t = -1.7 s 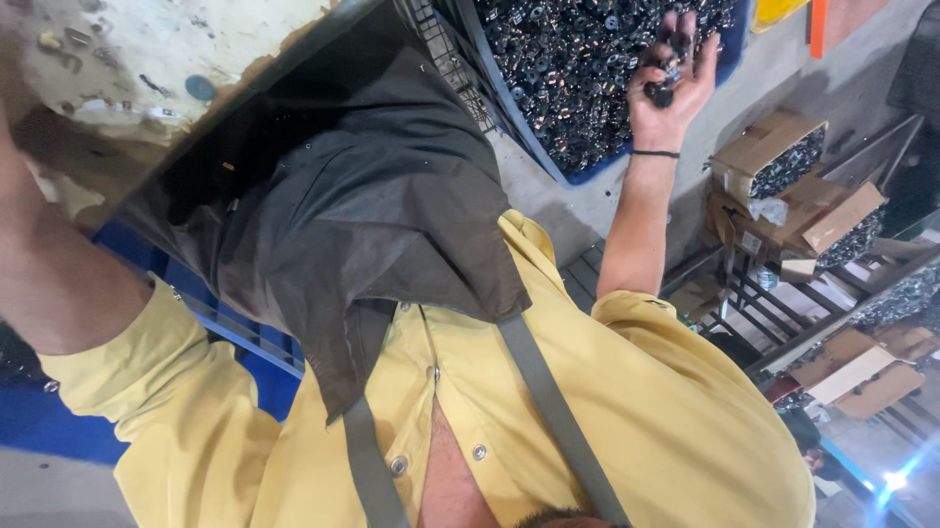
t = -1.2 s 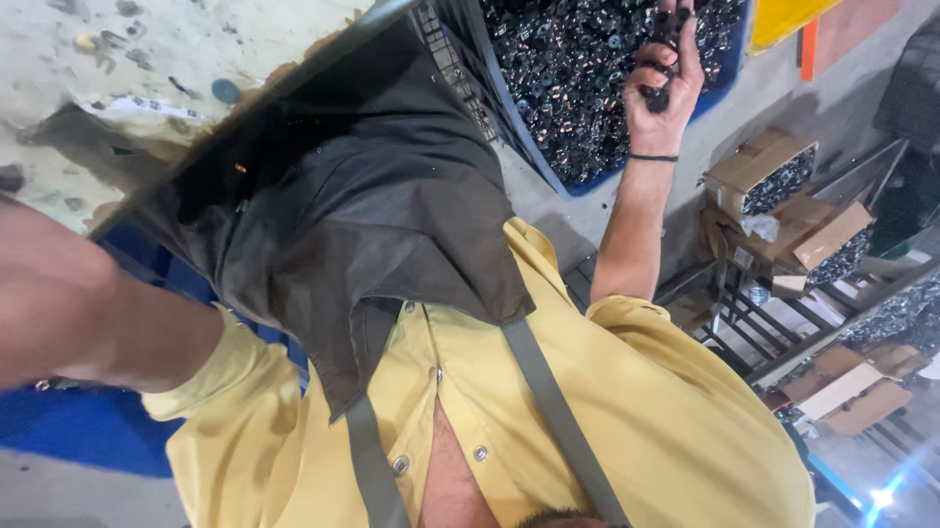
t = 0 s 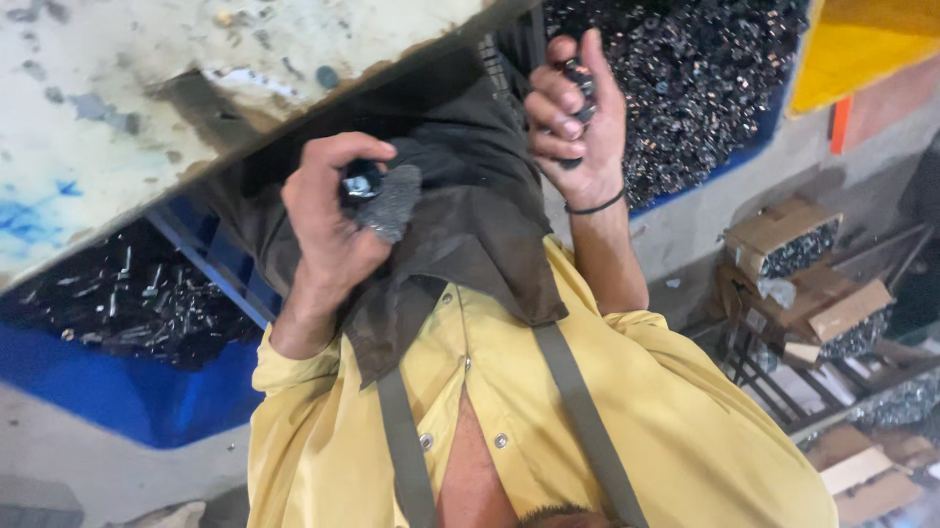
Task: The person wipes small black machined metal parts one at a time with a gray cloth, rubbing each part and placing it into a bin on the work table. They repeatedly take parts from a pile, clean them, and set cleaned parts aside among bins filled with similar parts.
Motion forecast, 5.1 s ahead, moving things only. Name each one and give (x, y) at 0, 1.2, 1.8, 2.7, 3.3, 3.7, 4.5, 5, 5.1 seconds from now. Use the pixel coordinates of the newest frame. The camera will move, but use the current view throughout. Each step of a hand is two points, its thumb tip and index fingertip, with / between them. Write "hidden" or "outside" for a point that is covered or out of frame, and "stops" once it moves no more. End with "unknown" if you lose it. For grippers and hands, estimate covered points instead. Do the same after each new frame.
gray cloth: (389, 202) (398, 195) (390, 263) (335, 282) (214, 254) (87, 224) (257, 290) (170, 235) (150, 223)
handful of small black round parts: (577, 103) (447, 159) hidden hidden (438, 144) (423, 153) (418, 156) (415, 157) (431, 170)
left hand: (412, 172)/(378, 150) (391, 198)/(374, 158) (397, 258)/(372, 136) (327, 288)/(279, 193) unknown
right hand: (598, 39)/(575, 55) (433, 135)/(427, 127) (395, 234)/(382, 223) (359, 241)/(335, 233) (456, 113)/(409, 88) (440, 130)/(432, 115) (372, 231)/(350, 224) (423, 118)/(366, 113) (440, 123)/(391, 126)

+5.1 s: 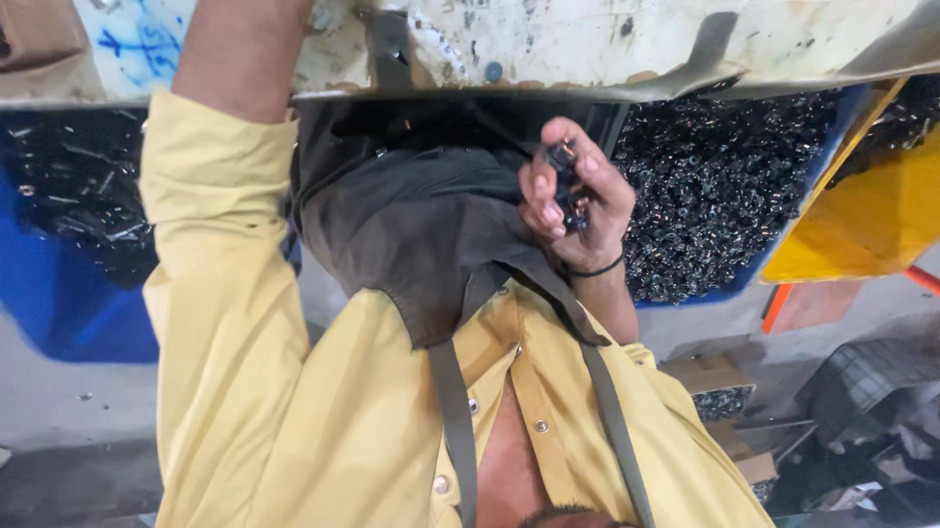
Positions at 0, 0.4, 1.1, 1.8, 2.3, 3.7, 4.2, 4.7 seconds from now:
gray cloth: (341, 116) (310, 30) (494, 231) hidden hidden hidden (434, 160) (494, 228)
handful of small black round parts: (567, 186) (548, 172) (549, 159) (550, 145) (555, 156) (543, 146) (560, 140) hidden
black cylindrical part: hidden (254, 4) (493, 200) hidden hidden hidden hidden hidden
black cylindrical part: hidden hidden hidden hidden hidden hidden (407, 135) (492, 190)
right hand: (596, 154)/(554, 138) (579, 134)/(548, 123) (512, 211)/(512, 186) (581, 97)/(535, 102) (593, 129)/(557, 123) (575, 118)/(532, 94) (588, 118)/(565, 76) (512, 203)/(530, 184)

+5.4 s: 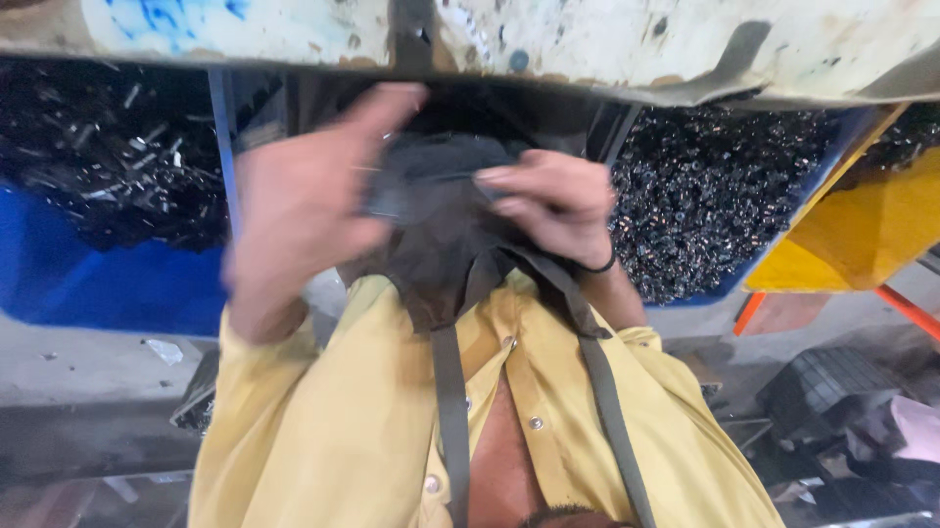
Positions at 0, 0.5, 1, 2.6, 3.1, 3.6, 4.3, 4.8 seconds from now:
gray cloth: (385, 198) hidden hidden hidden (350, 93) (531, 248) (462, 219) (356, 138)
handful of small black round parts: hidden (591, 172) (595, 167) (602, 182) (591, 150) hidden hidden (575, 156)
black cylindrical part: hidden hidden hidden hidden (341, 20) (538, 206) hidden hidden
right hand: (533, 191)/(533, 161) (628, 168)/(591, 118) (626, 155)/(611, 114) (638, 149)/(594, 152) (640, 138)/(600, 110) (548, 234)/(576, 199) (507, 208)/(498, 185) (607, 154)/(565, 140)

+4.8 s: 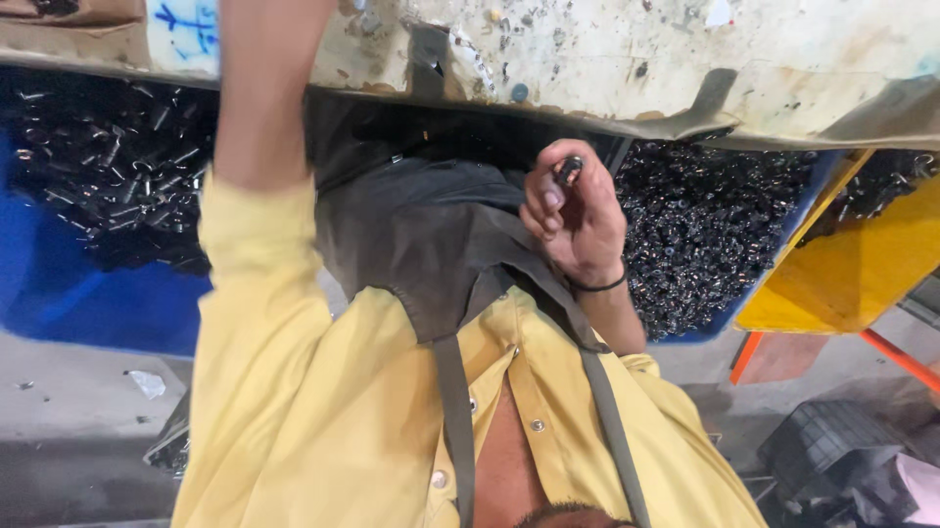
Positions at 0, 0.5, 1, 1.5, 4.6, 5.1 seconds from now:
gray cloth: (367, 141) (227, 17) (507, 244) (478, 242) hidden outside
handful of small black round parts: (567, 172) (557, 170) (522, 205) hidden hidden hidden
black cylindrical part: hidden outside (510, 208) hidden hidden hidden
right hand: (596, 169)/(558, 157) (587, 162)/(550, 160) (521, 212)/(540, 204) (499, 225)/(487, 209) unknown

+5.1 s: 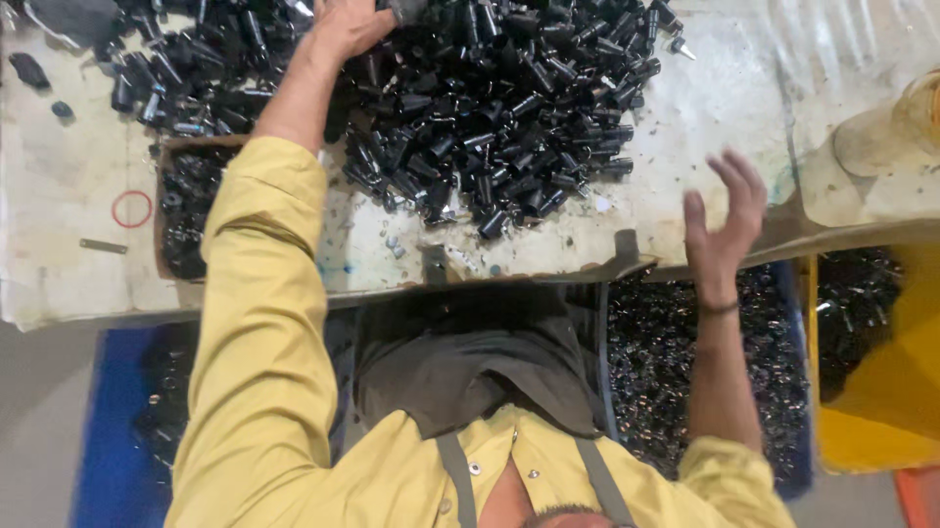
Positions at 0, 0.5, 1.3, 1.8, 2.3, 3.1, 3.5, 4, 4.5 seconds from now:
gray cloth: (457, 108) (512, 248) (514, 198) (520, 198) (529, 198) (481, 322) (516, 355) (509, 362) (508, 376)
handful of small black round parts: hidden hidden (693, 452) (751, 440) (746, 424) (662, 358) (583, 332) (540, 339) hidden
black cylindrical part: hidden hidden hidden hidden hidden (482, 300) (508, 335) (509, 340) hidden
right hand: (688, 195)/(710, 166) (658, 422)/(724, 449) (685, 420)/(691, 428) (790, 430)/(769, 410) (797, 426)/(776, 410) (678, 346)/(668, 341) (574, 338)/(577, 327) (517, 349)/(527, 335) (516, 361)/(512, 345)

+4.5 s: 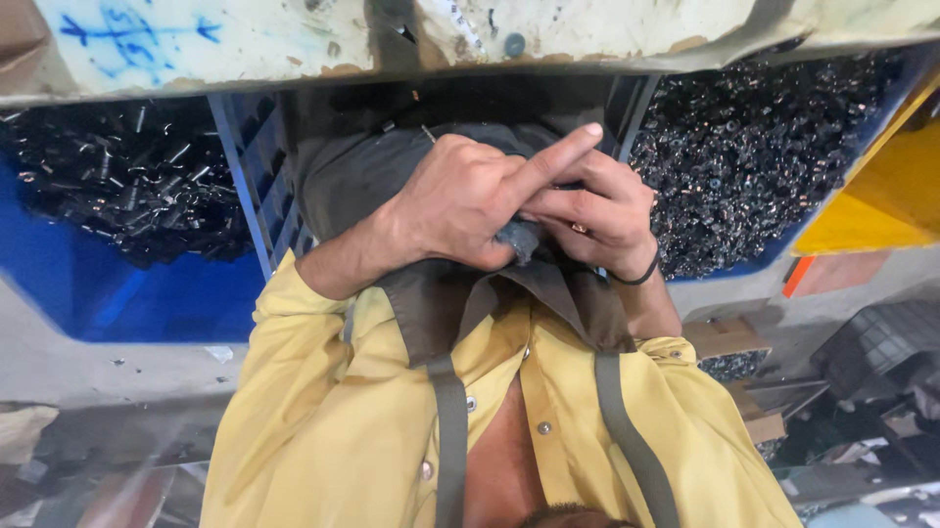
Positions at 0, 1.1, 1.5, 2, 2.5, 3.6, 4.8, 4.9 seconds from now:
gray cloth: (517, 239) (501, 219) (496, 212) (498, 232) hidden hidden (476, 267) (477, 264)
black cylindrical part: hidden hidden (483, 171) (490, 196) hidden hidden hidden hidden
right hand: (528, 207)/(530, 195) (595, 129)/(579, 122) (601, 164)/(597, 140) (509, 202)/(521, 186) (515, 216)/(521, 207) (438, 107)/(447, 77) (482, 238)/(491, 224) (486, 241)/(487, 226)

